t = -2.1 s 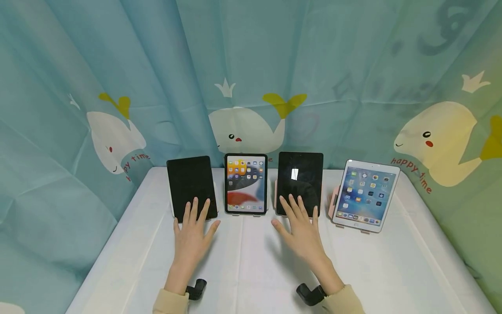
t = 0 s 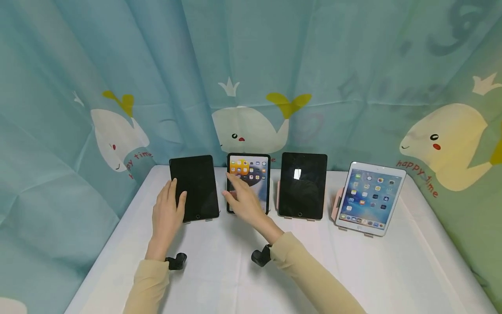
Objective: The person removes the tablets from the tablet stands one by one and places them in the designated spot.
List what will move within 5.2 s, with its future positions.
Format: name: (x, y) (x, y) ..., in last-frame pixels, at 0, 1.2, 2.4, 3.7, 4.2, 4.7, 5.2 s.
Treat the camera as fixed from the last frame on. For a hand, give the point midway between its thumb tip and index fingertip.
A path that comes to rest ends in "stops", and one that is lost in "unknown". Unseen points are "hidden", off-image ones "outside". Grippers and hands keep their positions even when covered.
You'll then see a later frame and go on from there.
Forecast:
black tablet with dark screen: (195, 188) (195, 188) (195, 188) (193, 188) (192, 188) (191, 191) (189, 199)
left hand: (178, 187) (166, 169) (168, 165) (166, 167) (164, 165) (164, 168) (163, 175)
right hand: (223, 182) (211, 167) (211, 164) (211, 164) (210, 162) (209, 166) (209, 173)

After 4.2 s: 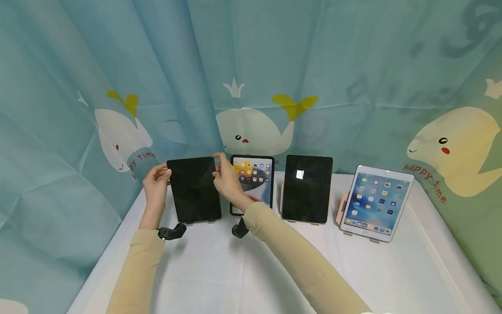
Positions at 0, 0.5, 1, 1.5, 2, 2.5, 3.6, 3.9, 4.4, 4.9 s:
black tablet with dark screen: (195, 189) (194, 193) (191, 201) (189, 211) (186, 222) (186, 233) (186, 252) (186, 255) (187, 260) (188, 264)
left hand: (167, 166) (167, 169) (165, 176) (163, 183) (161, 192) (161, 202) (168, 220) (168, 223) (169, 227) (171, 232)
right hand: (213, 164) (213, 168) (212, 175) (211, 184) (209, 193) (209, 204) (210, 222) (210, 225) (212, 228) (214, 233)

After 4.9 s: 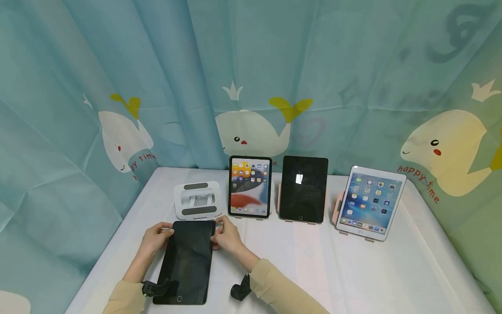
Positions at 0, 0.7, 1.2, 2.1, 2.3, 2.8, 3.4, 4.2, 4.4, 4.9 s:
left hand: (171, 231) (172, 232) (172, 233) (175, 231) (177, 229) (184, 225) (197, 215) (213, 201) (215, 197) (220, 185)
right hand: (212, 232) (214, 233) (215, 234) (218, 233) (219, 232) (226, 226) (241, 216) (256, 203) (259, 198) (264, 184)

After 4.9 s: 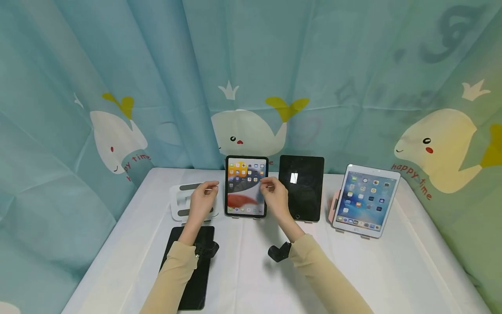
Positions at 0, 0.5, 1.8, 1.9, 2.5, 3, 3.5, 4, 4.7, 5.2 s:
black-framed tablet with colorful screen: (246, 187) (246, 187) (246, 186) (247, 186) (246, 186) (246, 186) (246, 186) (246, 191) (247, 202) (248, 214)
left hand: (216, 185) (219, 176) (225, 163) (225, 163) (226, 162) (225, 163) (225, 164) (223, 167) (225, 176) (226, 187)
right hand: (261, 184) (266, 174) (268, 163) (268, 163) (268, 162) (268, 163) (268, 163) (268, 166) (270, 177) (272, 189)

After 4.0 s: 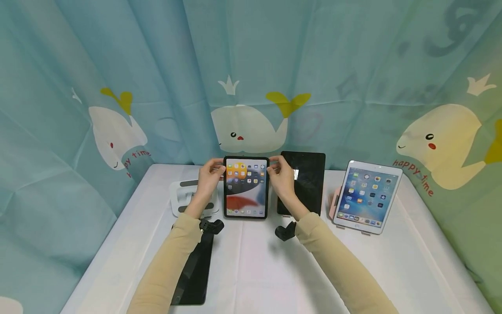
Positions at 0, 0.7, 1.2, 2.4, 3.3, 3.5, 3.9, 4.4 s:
black-framed tablet with colorful screen: (246, 188) (248, 199) (248, 211) (245, 242) (244, 254) stops
left hand: (224, 163) (225, 173) (227, 184) (222, 212) (222, 225) stops
right hand: (268, 163) (270, 173) (273, 186) (270, 213) (267, 224) stops

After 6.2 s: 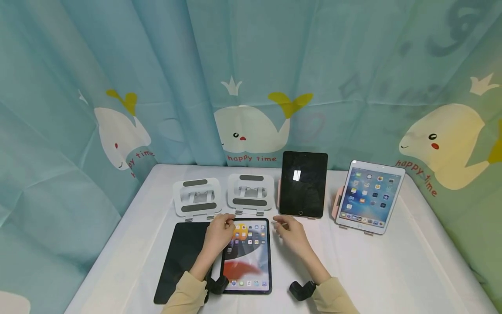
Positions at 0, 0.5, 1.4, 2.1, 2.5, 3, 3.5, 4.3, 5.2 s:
left hand: (233, 222) (245, 219) (262, 201) (269, 185) (272, 178) (277, 169) (281, 160) stops
right hand: (275, 223) (289, 219) (313, 202) (327, 187) (331, 180) (330, 167) (329, 160) stops

